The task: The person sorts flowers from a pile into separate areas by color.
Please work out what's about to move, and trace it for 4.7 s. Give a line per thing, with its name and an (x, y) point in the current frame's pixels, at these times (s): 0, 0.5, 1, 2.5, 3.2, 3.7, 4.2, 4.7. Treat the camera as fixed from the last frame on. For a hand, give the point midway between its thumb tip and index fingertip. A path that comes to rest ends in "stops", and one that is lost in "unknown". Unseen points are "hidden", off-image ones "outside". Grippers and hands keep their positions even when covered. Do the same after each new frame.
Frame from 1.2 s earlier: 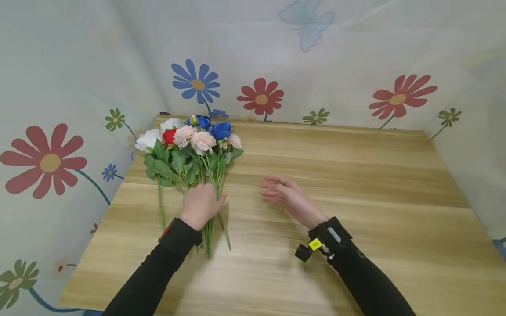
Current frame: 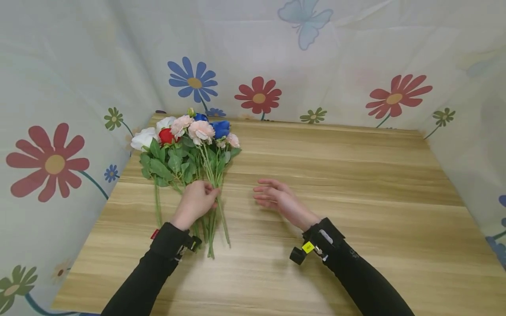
pink flower sprig: (207, 160) (223, 152) (240, 149) (270, 157) (320, 163) (372, 167) (409, 172) hidden
left hand: (225, 191) (240, 183) (255, 181) (266, 179) stops
right hand: (265, 184) (264, 187) (257, 199) (281, 208) (331, 216) (375, 215) (411, 209) unknown

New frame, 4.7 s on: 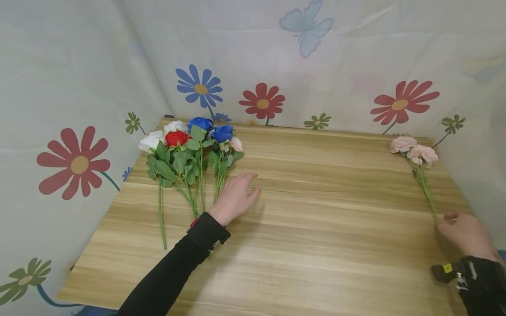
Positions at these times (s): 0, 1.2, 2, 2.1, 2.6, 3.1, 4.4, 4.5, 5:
blue rose: (220, 174) (220, 174) (220, 174) (220, 174) (220, 174) (220, 173) (229, 167) (230, 164) (245, 156)
left hand: (263, 180) (251, 179) (229, 180) (226, 181) (222, 199) (222, 199) (236, 183) (239, 182) (253, 173)

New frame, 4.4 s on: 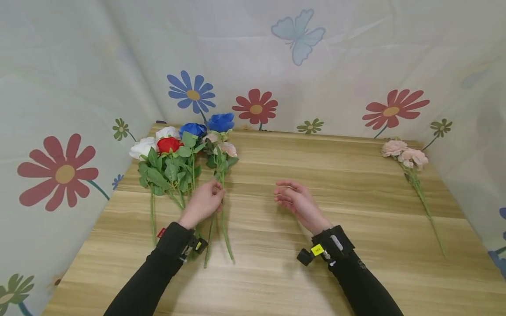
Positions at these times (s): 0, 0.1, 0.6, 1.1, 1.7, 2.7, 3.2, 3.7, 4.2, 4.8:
blue rose: (222, 173) (223, 170) (239, 162) (253, 157) (252, 159) (253, 163) (259, 165) (285, 167) (326, 168) (355, 171)
left hand: (230, 189) (233, 187) (247, 178) (259, 174) (261, 174) (263, 176) (262, 173) (269, 173) (282, 177) (285, 180)
right hand: (281, 185) (279, 184) (276, 182) (274, 188) (265, 198) (263, 202) (268, 199) (290, 199) (329, 198) (354, 196)

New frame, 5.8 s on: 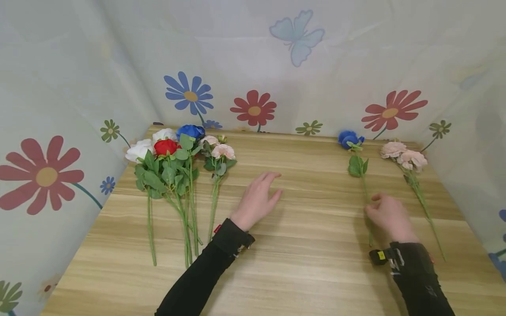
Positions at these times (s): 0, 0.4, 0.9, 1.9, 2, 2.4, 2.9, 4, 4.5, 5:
pink flower sprig with leaves: (217, 183) (217, 183) (217, 183) (217, 183) (217, 183) (217, 183) (217, 185) (231, 186) (237, 178) (254, 162)
left hand: (285, 182) (284, 181) (280, 179) (259, 182) (254, 183) (232, 195) (226, 206) (237, 200) (246, 190) (264, 178)
right hand: (371, 202) (367, 205) (364, 202) (301, 178) (297, 178) (284, 182) (275, 188) (277, 189) (280, 188) (285, 184)

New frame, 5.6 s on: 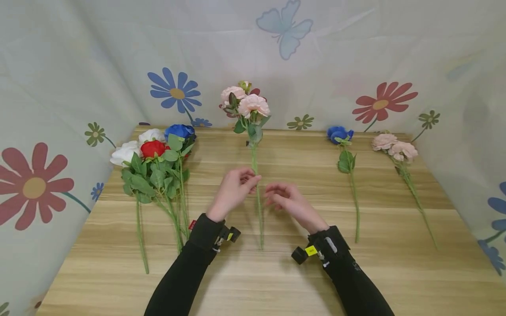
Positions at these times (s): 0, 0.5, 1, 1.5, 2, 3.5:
pink flower sprig with leaves: (255, 157) (253, 157) (252, 158) (261, 163) (284, 165) (392, 162)
left hand: (264, 178) (265, 178) (264, 179) (264, 178) (260, 180) (269, 191)
right hand: (270, 192) (261, 200) (263, 200) (272, 198) (293, 199) (402, 197)

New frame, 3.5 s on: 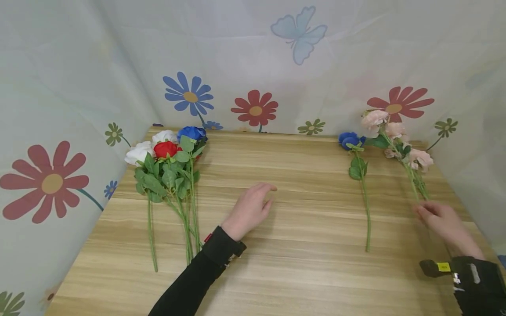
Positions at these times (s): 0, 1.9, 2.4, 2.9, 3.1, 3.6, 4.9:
pink flower sprig with leaves: (406, 169) hidden hidden (414, 187) stops
left hand: (278, 194) (279, 194) (278, 192) (279, 193) (279, 195) (263, 193) (191, 210)

